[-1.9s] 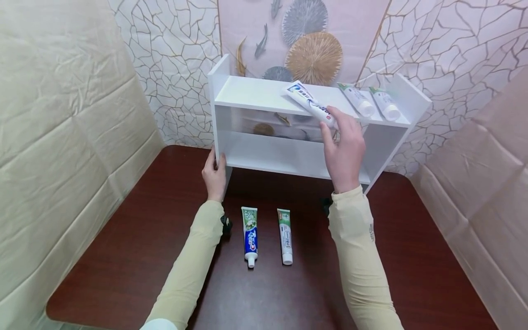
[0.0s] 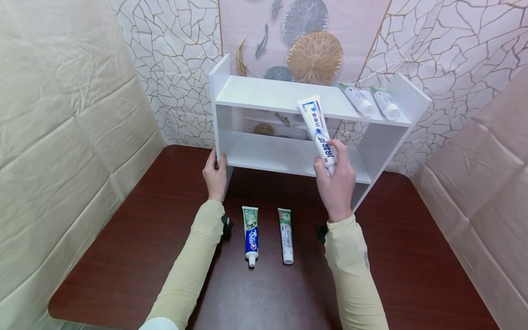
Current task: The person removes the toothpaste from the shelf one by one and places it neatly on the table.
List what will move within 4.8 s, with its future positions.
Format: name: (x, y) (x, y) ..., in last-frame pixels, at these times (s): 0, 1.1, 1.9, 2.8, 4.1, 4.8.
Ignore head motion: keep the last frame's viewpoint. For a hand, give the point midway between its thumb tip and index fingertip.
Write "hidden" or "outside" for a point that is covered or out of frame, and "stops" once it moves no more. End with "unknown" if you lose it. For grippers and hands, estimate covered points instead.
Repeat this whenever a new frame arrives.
white toothpaste tube with blue lettering: (319, 133) (326, 151) (326, 177) (323, 208) (321, 232) (316, 236)
right hand: (330, 150) (337, 170) (335, 190) (332, 217) (327, 235) (319, 244)

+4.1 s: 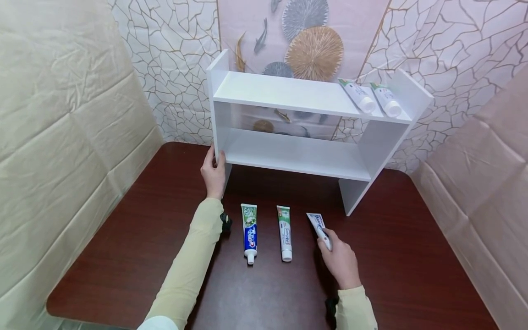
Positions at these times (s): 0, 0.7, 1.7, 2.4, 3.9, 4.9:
right hand: (326, 233) (318, 242) (323, 236) (345, 196) (364, 93) (356, 105)

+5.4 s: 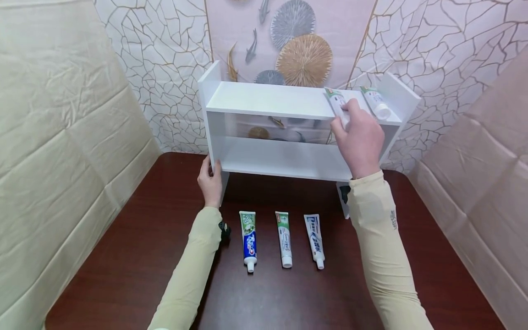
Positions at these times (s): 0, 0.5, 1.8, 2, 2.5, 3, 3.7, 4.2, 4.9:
green and white toothpaste tube: (339, 108) (340, 111) (346, 140) (345, 145) (350, 155) (353, 168) (349, 194) (342, 215) (340, 232)
right hand: (347, 113) (348, 116) (348, 156) (347, 162) (354, 171) (361, 182) (359, 201) (354, 218) (346, 235)

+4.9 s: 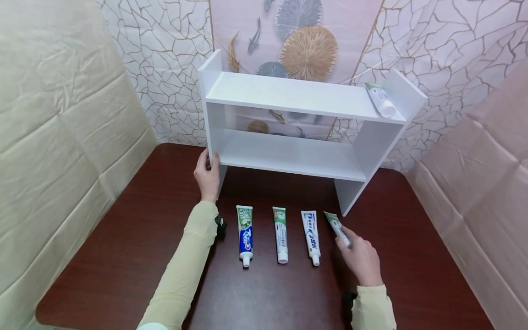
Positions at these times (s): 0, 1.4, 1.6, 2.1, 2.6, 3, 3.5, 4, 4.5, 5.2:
right hand: (344, 233) (340, 238) (340, 236) (340, 227) (358, 177) (377, 139) (389, 91) (379, 103) (386, 104) (388, 112)

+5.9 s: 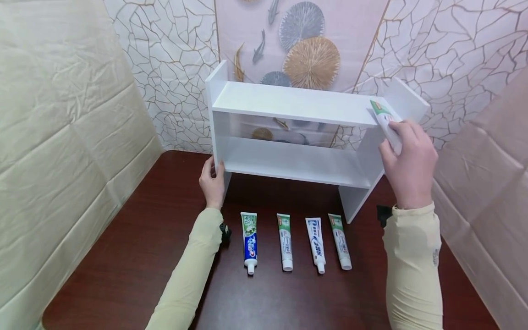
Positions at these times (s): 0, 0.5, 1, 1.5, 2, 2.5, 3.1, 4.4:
green and white toothpaste tube: (389, 127) (390, 137) (391, 148) (390, 164) (385, 190) (382, 213) (381, 240) (373, 243)
right hand: (393, 130) (396, 144) (396, 157) (395, 177) (395, 200) (393, 222) (386, 243) (375, 250)

